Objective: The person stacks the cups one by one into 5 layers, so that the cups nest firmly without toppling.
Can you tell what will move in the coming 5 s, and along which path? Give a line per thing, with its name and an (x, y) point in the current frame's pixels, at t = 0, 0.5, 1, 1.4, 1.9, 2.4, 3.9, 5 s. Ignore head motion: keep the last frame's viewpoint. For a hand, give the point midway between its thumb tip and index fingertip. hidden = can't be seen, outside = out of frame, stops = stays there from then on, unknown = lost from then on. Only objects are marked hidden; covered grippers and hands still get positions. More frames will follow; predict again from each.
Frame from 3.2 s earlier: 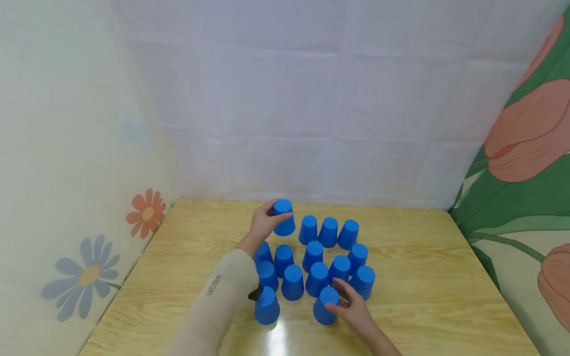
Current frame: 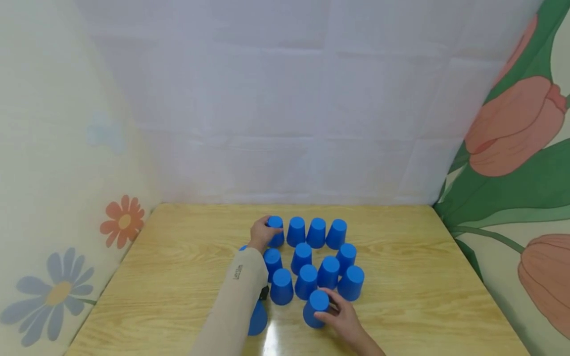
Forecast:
blue plastic cup: (316, 309) (316, 309) (316, 309) (316, 309) (316, 310) (316, 310) (332, 279) (346, 242)
blue plastic cup: (244, 249) (244, 249) (244, 249) (244, 249) (244, 249) (244, 249) (244, 249) (243, 265)
left hand: (259, 222) (259, 221) (258, 219) (252, 210) (242, 205) (236, 213) (232, 248) (232, 252)
right hand: (297, 294) (297, 294) (297, 295) (297, 295) (296, 295) (296, 295) (315, 266) (330, 232)

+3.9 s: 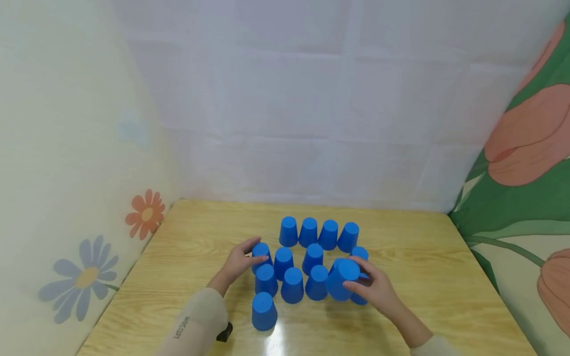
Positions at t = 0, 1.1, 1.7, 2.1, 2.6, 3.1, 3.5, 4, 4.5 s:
blue plastic cup: (343, 279) (358, 244) (374, 231) (372, 233) (371, 235) (370, 238) stops
right hand: (326, 266) (343, 233) (357, 222) (354, 223) (352, 223) (352, 226) (351, 231) stops

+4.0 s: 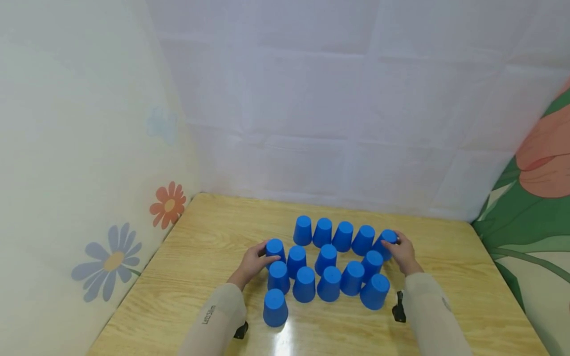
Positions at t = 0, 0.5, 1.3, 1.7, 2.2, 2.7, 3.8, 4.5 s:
blue plastic cup: (276, 253) (276, 252) (275, 253) (274, 248) (273, 237) (278, 221) (312, 206) (330, 211)
right hand: (367, 234) (370, 234) (374, 235) (376, 244) (369, 257) (361, 267) (355, 276) (356, 277)

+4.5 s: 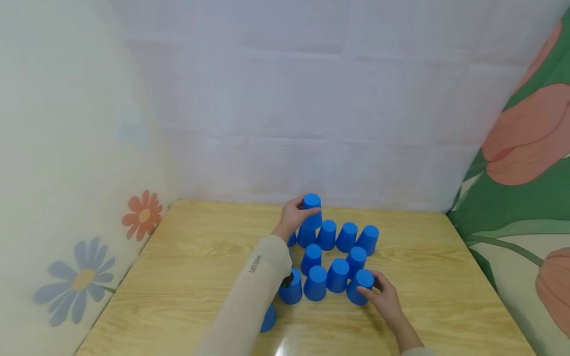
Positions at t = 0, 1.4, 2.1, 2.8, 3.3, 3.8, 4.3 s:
blue plastic cup: (361, 287) (360, 286) (361, 286) (360, 287) (361, 286) (368, 285) (377, 274)
left hand: (297, 202) (306, 203) (300, 200) (283, 190) (273, 195) (262, 207) (250, 226)
right hand: (341, 274) (341, 273) (341, 273) (341, 273) (343, 273) (350, 271) (359, 262)

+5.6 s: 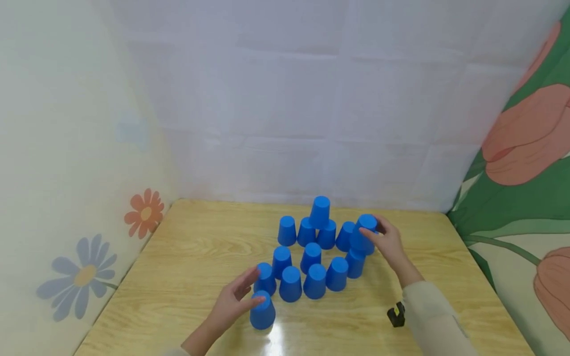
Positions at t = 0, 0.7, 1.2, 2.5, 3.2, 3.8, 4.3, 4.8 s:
blue plastic cup: (363, 233) (349, 219) (344, 216) stops
blue plastic cup: (262, 310) (262, 309) (262, 310) (262, 312) (251, 308) (234, 295) (228, 274) (235, 250)
left hand: (244, 278) (245, 293) (246, 297) (245, 300) (235, 295) (218, 283) (212, 263) (219, 240)
right hand: (344, 221) (331, 208) (326, 206) (324, 206) (331, 207) (338, 218) (343, 229) (346, 239)

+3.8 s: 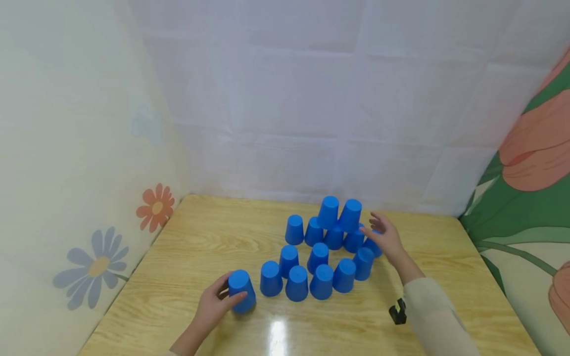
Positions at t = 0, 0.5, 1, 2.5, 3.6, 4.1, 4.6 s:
blue plastic cup: (241, 292) (235, 270) (243, 247) (290, 208) (305, 209) stops
left hand: (225, 278) (220, 258) (228, 236) (274, 198) (289, 200) stops
right hand: (347, 219) (351, 230) (354, 241) (343, 252) stops

